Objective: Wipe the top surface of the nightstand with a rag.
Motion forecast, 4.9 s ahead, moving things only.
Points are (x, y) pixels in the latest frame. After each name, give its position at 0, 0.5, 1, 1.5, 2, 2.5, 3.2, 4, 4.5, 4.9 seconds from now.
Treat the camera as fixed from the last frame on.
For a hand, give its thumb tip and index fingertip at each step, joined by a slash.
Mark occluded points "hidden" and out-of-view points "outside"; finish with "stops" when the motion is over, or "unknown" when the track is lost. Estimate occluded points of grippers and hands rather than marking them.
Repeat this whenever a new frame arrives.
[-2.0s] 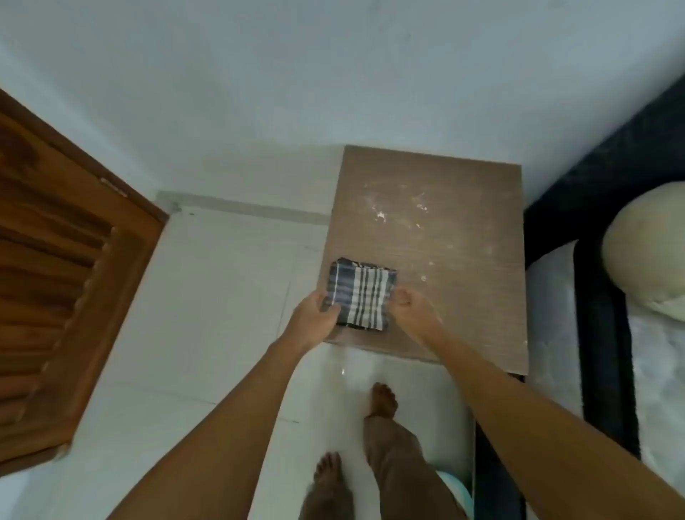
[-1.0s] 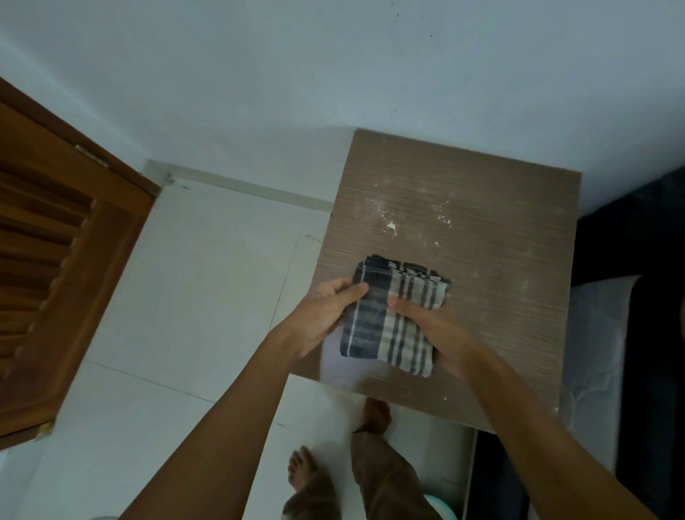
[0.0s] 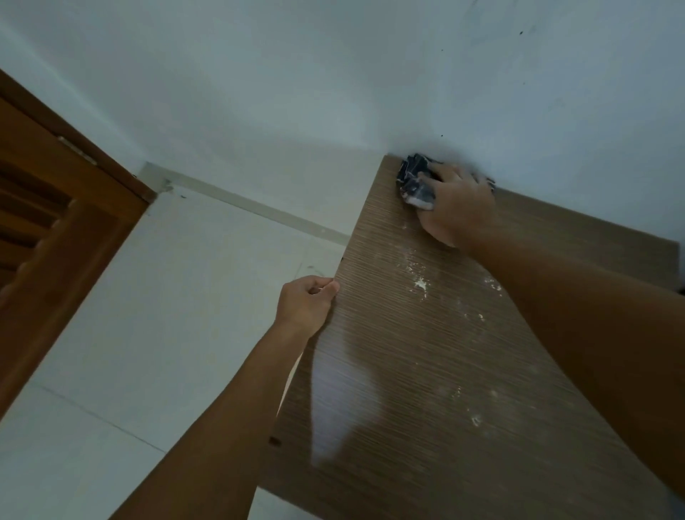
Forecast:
dark plaid rag: (430, 181) (430, 185) (394, 240) (360, 351) (449, 364) (541, 156) (488, 235) (432, 424) (664, 355) (604, 208)
left hand: (333, 282)/(335, 283) (335, 281)/(336, 280) (337, 283)/(338, 281) (333, 294)/(341, 297) (338, 282)/(329, 271) (405, 298)/(388, 242) (404, 302)/(389, 241) (408, 306)/(392, 243) (433, 334)/(416, 262) (456, 334)/(444, 260)
right hand: (418, 205)/(422, 182) (403, 202)/(421, 167) (378, 264)/(377, 217) (342, 388)/(333, 342) (454, 351)/(435, 330) (546, 167)/(548, 164) (471, 260)/(482, 212) (409, 455)/(407, 401) (665, 342)/(642, 350) (610, 222)/(615, 196)

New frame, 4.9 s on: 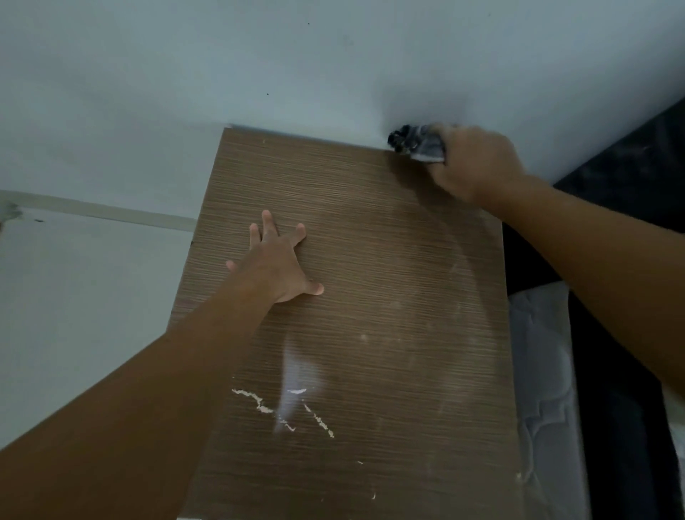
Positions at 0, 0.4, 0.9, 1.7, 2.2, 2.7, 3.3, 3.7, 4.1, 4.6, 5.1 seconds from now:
dark plaid rag: (421, 144) (417, 178) (383, 300) (553, 232) (444, 171) (449, 192) (441, 313) (418, 410) (631, 499) (473, 470) (358, 440)
left hand: (323, 290)/(303, 222) (325, 291)/(304, 224) (328, 291)/(306, 223) (355, 294)/(332, 223) (377, 294)/(353, 223) (375, 297)/(353, 226) (374, 296)/(350, 225) (367, 329)/(351, 253) (365, 342)/(352, 267) (364, 344)/(353, 269) (343, 337)/(356, 274)
right hand: (426, 154)/(428, 131) (400, 198)/(418, 157) (364, 329)/(363, 280) (551, 234)/(548, 255) (454, 176)/(445, 150) (440, 216)/(449, 169) (425, 345)/(420, 302) (393, 446)/(391, 393) (609, 503)/outside (422, 461)/(471, 435) (306, 430)/(363, 402)

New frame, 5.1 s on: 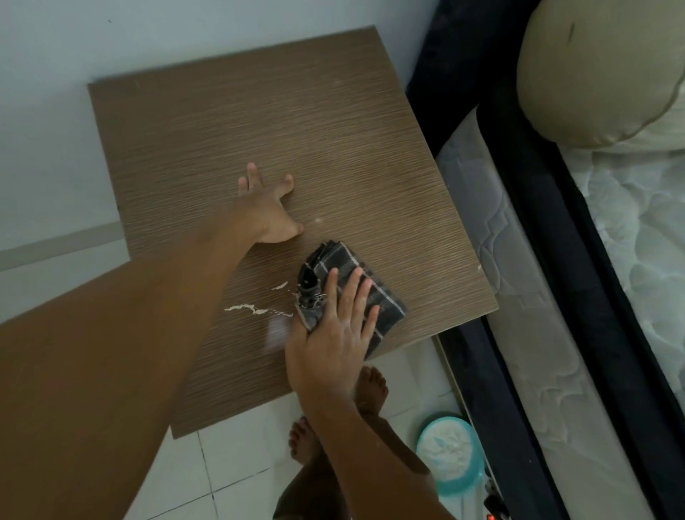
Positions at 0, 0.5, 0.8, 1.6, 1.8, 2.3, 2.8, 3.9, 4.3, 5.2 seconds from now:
dark plaid rag: (345, 294) (358, 244) (330, 157) (278, 310) (252, 246) (177, 178) (147, 295) (281, 204) (301, 240) (445, 332)
left hand: (300, 229)/(288, 173) (276, 222)/(284, 177) (246, 228)/(248, 185) (176, 262)/(175, 232) (120, 266)/(112, 247) (153, 347)/(161, 340) (147, 352)/(165, 345) (247, 331)/(176, 289) (245, 333)/(175, 289) (267, 341)/(204, 286)
right hand: (299, 305)/(337, 265) (351, 255)/(345, 269) (330, 173)/(335, 191) (282, 342)/(250, 316) (247, 253)/(233, 268) (161, 207)/(151, 166) (161, 333)/(130, 317) (289, 216)/(310, 226) (304, 267)/(291, 216) (455, 322)/(449, 345)

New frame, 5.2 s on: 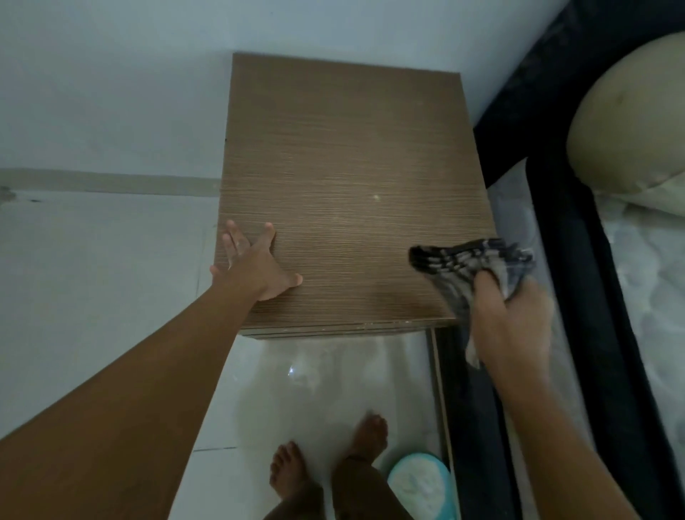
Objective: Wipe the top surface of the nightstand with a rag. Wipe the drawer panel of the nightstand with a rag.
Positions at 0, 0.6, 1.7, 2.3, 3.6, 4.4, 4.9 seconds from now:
dark plaid rag: (471, 277) (462, 263) (459, 388) (503, 349) (464, 358) (415, 346) (326, 349)
brown wooden nightstand drawer: (342, 329) (342, 329) (342, 329) (342, 329) (352, 346) (347, 370) (344, 376)
left hand: (304, 278)/(267, 219) (329, 288)/(306, 223) (338, 311)/(312, 256) (340, 318)/(316, 266) (238, 325)/(219, 319) (220, 344)/(221, 331) (218, 347)/(221, 332)
right hand: (481, 270)/(472, 287) (439, 278)/(461, 243) (481, 381)/(459, 368) (499, 358)/(496, 349) (469, 366)/(483, 357) (403, 351)/(409, 333) (310, 357)/(315, 336)

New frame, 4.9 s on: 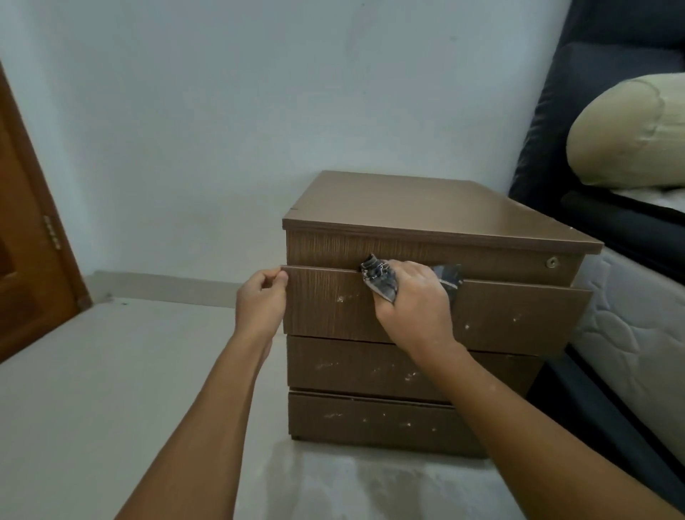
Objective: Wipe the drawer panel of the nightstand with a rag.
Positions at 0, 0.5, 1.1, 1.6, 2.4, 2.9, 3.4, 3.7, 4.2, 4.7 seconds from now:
dark plaid rag: (396, 279) (287, 262) (312, 197) (262, 258) (523, 275) (643, 328) (542, 318) (472, 311) (342, 296) (287, 296)
left hand: (280, 272)/(285, 267) (231, 280)/(269, 284) (247, 289)/(267, 287) (244, 287)/(271, 285) (291, 292)/(291, 289) (316, 285)/(292, 282) (294, 284)/(286, 281) (286, 285)/(286, 285) (282, 284)/(295, 293) (235, 285)/(280, 286)
right hand: (377, 285)/(383, 266) (273, 267)/(275, 273) (320, 192)/(315, 193) (259, 262)/(256, 257) (543, 265)/(542, 261) (648, 336)/(631, 340) (504, 301)/(555, 295) (426, 299)/(475, 281) (296, 307)/(329, 269) (246, 304)/(276, 266)

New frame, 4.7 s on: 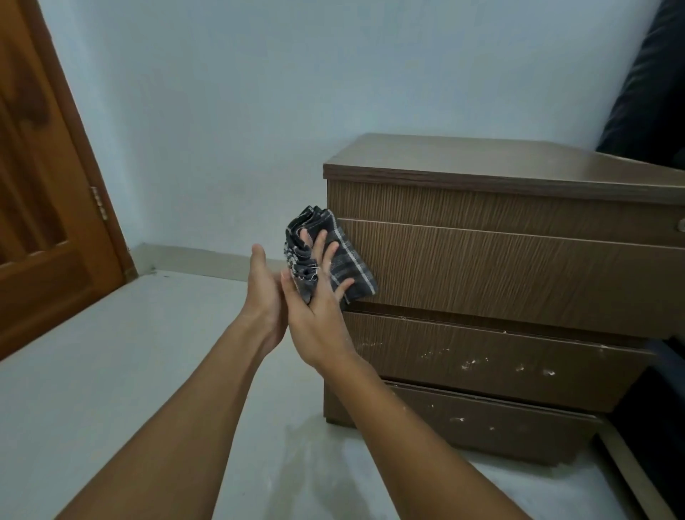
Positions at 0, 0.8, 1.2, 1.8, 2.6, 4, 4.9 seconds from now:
dark plaid rag: (325, 257) (423, 337) (528, 376) outside (586, 361) (306, 314) (439, 306)
brown wooden nightstand drawer: (479, 359) (479, 359) (474, 362) (485, 381) (488, 390) (490, 386) (493, 385)
left hand: (266, 247)/(317, 250) (335, 309)/(330, 308) (340, 301)/(329, 307) (339, 312)/(326, 322) (338, 317)/(328, 325) (280, 330)/(315, 336) (323, 321)/(327, 339)
right hand: (277, 264)/(314, 221) (445, 277)/(419, 305) (527, 349)/(508, 357) outside (583, 378)/(573, 342) (299, 325)/(294, 299) (441, 285)/(438, 280)

